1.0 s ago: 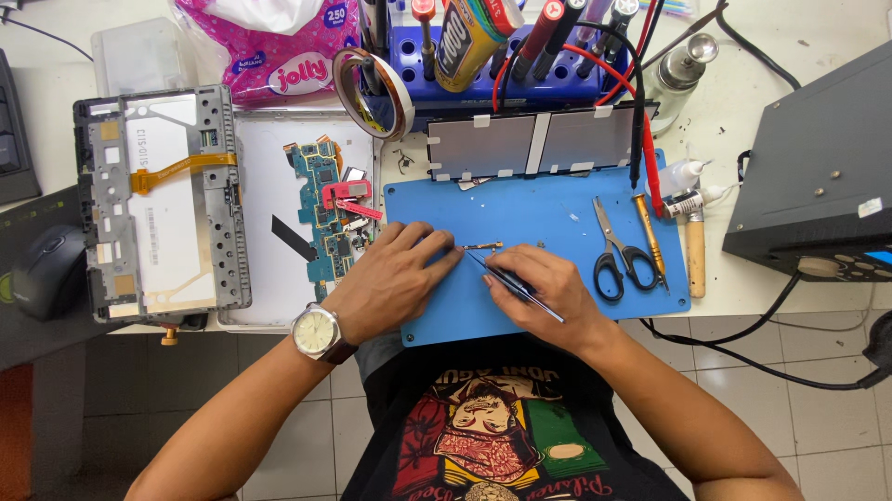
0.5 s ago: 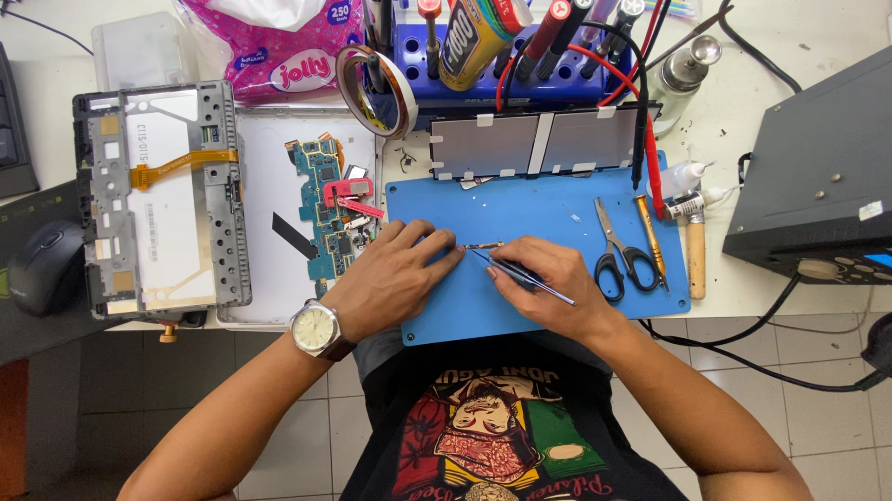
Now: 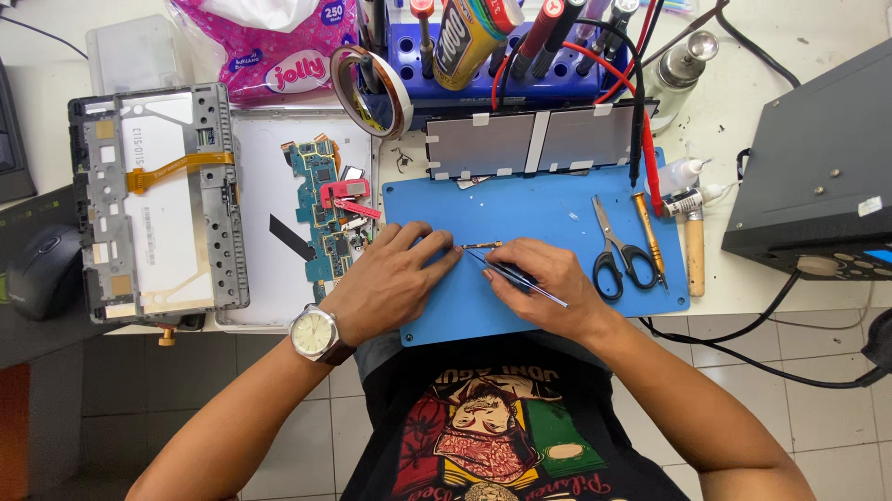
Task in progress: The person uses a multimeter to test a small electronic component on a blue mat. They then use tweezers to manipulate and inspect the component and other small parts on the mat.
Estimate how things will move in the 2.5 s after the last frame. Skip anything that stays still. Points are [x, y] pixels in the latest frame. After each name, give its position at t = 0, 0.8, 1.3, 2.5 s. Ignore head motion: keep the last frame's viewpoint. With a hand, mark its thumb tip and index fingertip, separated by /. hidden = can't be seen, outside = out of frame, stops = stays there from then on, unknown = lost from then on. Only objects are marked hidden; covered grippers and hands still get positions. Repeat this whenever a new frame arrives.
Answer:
blue metal tweezers: [519, 280] [523, 275] [532, 254] [523, 260]
right hand: [486, 269]/[485, 261] [490, 268]/[487, 260] [497, 252]/[490, 251] [490, 262]/[486, 256]

